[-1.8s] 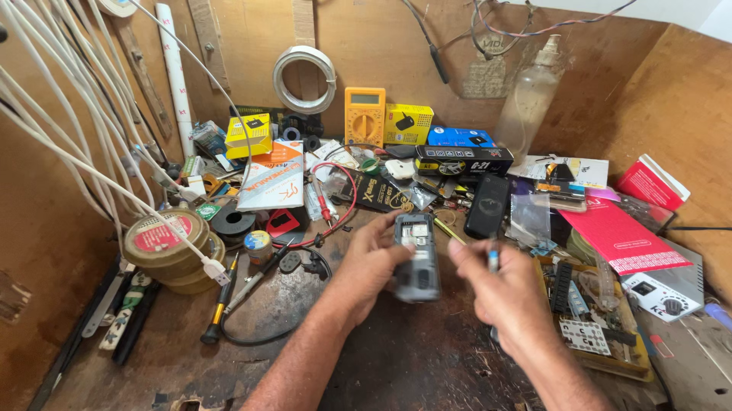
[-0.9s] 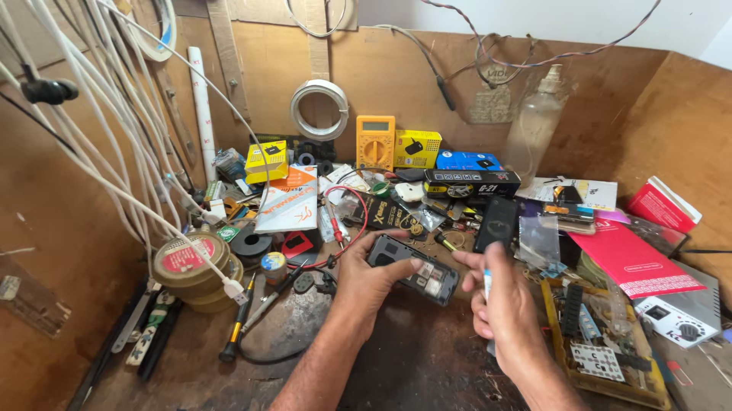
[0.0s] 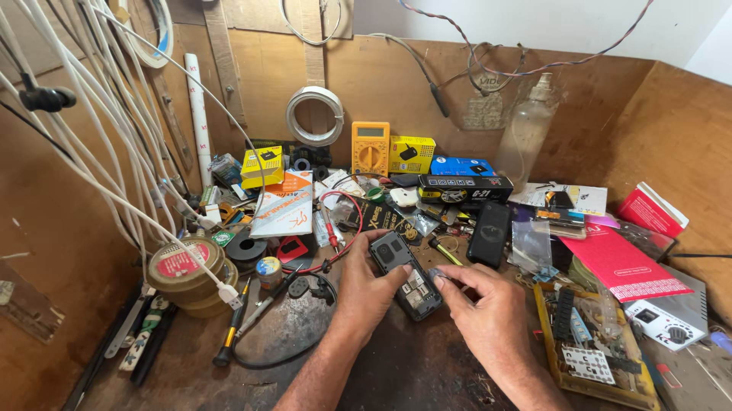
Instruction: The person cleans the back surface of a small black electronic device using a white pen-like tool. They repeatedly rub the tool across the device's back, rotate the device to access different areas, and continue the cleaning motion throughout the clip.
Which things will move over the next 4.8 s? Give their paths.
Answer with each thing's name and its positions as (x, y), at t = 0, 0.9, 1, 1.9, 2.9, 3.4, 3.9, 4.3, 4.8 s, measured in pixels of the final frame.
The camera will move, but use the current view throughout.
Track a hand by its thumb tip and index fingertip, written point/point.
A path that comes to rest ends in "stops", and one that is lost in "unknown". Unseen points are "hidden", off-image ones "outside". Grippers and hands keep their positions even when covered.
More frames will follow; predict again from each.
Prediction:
white flat pen-like pry tool: (444, 279) (439, 284) (458, 309) (459, 313) (452, 301) (458, 307) (464, 312) (457, 303) (443, 293)
right hand: (439, 281)/(440, 268) (435, 281)/(437, 279) (436, 283)/(434, 280) (436, 284)/(434, 284) (437, 286)/(438, 277) (431, 281)/(429, 271) (436, 285)/(435, 287) (436, 291)/(438, 281) (440, 297)/(443, 285)

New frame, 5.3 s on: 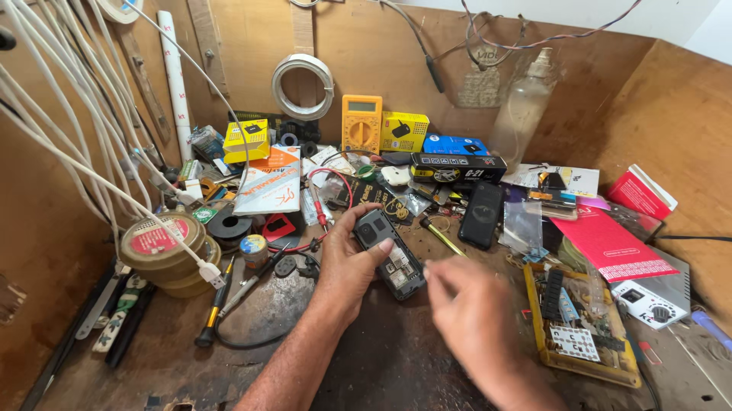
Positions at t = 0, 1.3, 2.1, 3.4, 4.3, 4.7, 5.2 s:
white flat pen-like pry tool: hidden (433, 288) (413, 255) hidden (435, 285) (451, 309) (443, 279)
left hand: (392, 244)/(381, 208) (398, 234)/(355, 199) (397, 229)/(363, 213) (392, 234)/(362, 219) (392, 236)/(370, 222) (376, 227)/(370, 218) (372, 217)/(374, 225)
right hand: (429, 267)/(432, 263) (420, 270)/(418, 266) (416, 258)/(418, 247) (410, 259)/(411, 250) (416, 261)/(414, 260) (436, 263)/(431, 272) (409, 278)/(418, 275)

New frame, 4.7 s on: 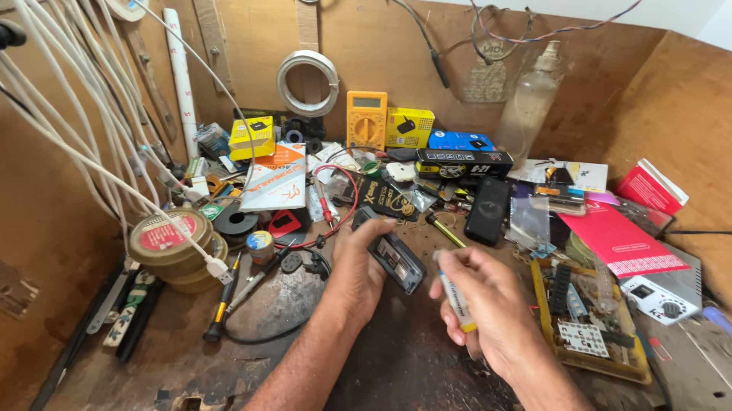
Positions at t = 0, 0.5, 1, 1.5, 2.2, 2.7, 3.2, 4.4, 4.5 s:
small black phone with open back: (392, 253) (398, 244) (427, 250) (426, 250) (425, 253) (421, 251) (400, 249) (417, 261) (416, 262)
white flat pen-like pry tool: (459, 304) (451, 274) (483, 249) (462, 242) (472, 253) (479, 262) (470, 270) (424, 226) (428, 230)
left hand: (385, 222)/(378, 214) (381, 212)/(382, 220) (440, 277)/(435, 219) (432, 275)/(426, 219) (428, 278)/(427, 222) (429, 275)/(420, 221) (398, 225)/(393, 218) (405, 237)/(407, 215) (406, 239)/(407, 215)
right hand: (445, 259)/(439, 267) (417, 273)/(426, 270) (460, 245)/(455, 248) (462, 248)/(461, 238) (458, 245)/(463, 235) (458, 240)/(454, 241) (459, 239)/(454, 231) (426, 232)/(429, 224) (427, 229)/(429, 221)

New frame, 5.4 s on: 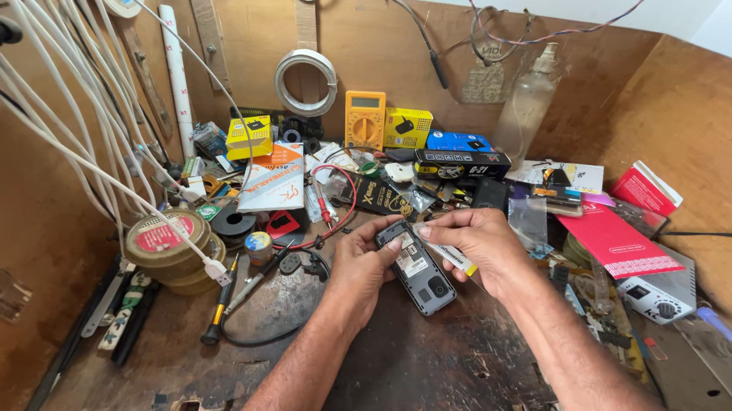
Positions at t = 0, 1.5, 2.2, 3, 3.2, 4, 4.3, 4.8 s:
white flat pen-like pry tool: (455, 257) (478, 279) (464, 286) (454, 265) (460, 279) stops
yellow-green screwdriver with black cap: (443, 225) (443, 225) (443, 225) (443, 225) (437, 217) (459, 176) (447, 178) (446, 209)
left hand: (400, 240)/(403, 221) (398, 237)/(400, 218) (397, 236)/(400, 218) (397, 233)/(397, 211) (396, 232)/(398, 210) (393, 236)/(388, 217) (394, 236)/(391, 217) (401, 245)/(402, 227)
right hand: (425, 231)/(428, 234) (447, 251)/(447, 247) (443, 257)/(440, 254) (461, 261)/(465, 256) (451, 238)/(457, 227) (463, 198)/(476, 171) (440, 207)/(490, 145) (434, 229)/(470, 182)

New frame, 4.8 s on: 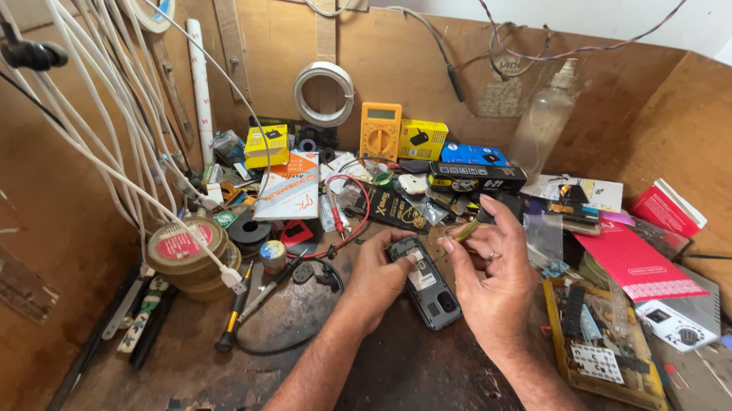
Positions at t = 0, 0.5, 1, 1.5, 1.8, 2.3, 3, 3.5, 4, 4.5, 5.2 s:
yellow-green screwdriver with black cap: (465, 231) (467, 241) (466, 243) (469, 239) (472, 240) (471, 237) (474, 235) (483, 236) (476, 237) (481, 234) (468, 223)
left hand: (415, 258)/(417, 239) (418, 264)/(421, 244) (418, 266)/(422, 246) (420, 266)/(424, 247) (419, 268)/(425, 247) (418, 267)/(422, 247) (419, 268)/(424, 247) (417, 268)/(421, 248) (418, 266)/(420, 248) (426, 280)/(415, 245) (422, 268)/(413, 235)
right hand: (450, 244)/(488, 198) (445, 249)/(476, 205) (444, 254)/(471, 210) (449, 245)/(470, 202) (448, 246)/(474, 202) (458, 241)/(469, 200) (460, 238)/(474, 199) (469, 246)/(481, 202) (455, 247)/(474, 203) (458, 236)/(481, 198) (444, 230)/(477, 187)

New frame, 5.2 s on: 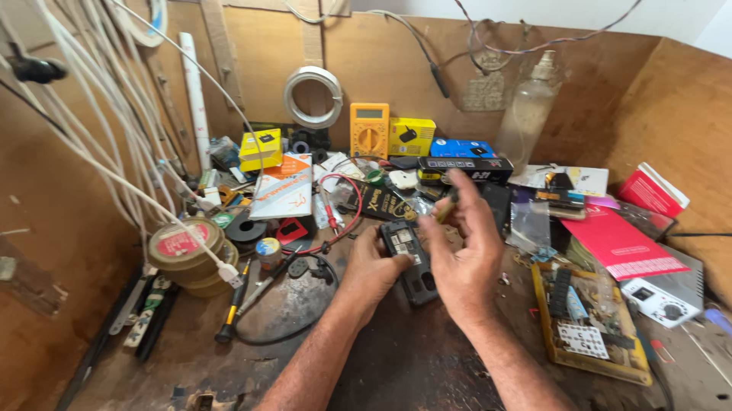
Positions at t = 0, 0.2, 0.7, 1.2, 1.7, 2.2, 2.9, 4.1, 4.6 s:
small black phone with open back: (409, 261) (409, 263) (411, 263) (409, 264) (404, 261) (429, 235) (418, 211) (405, 249) (404, 250)
yellow-green screwdriver with black cap: (443, 209) (452, 213) (452, 209) (451, 213) (482, 222) (489, 221) (488, 220) (464, 212) (459, 215)
left hand: (411, 258)/(401, 228) (407, 259)/(401, 229) (410, 260)/(402, 230) (409, 261)/(402, 231) (401, 247)/(398, 238) (402, 246)/(413, 241) (394, 219)/(416, 200) (410, 251)/(411, 223) (409, 251)/(411, 225)
right hand: (427, 219)/(455, 176) (440, 216)/(463, 173) (442, 217)/(470, 169) (434, 219)/(465, 178) (473, 227)/(506, 185) (478, 223)/(510, 190) (478, 222)/(514, 189) (447, 217)/(490, 181) (441, 219)/(483, 183)

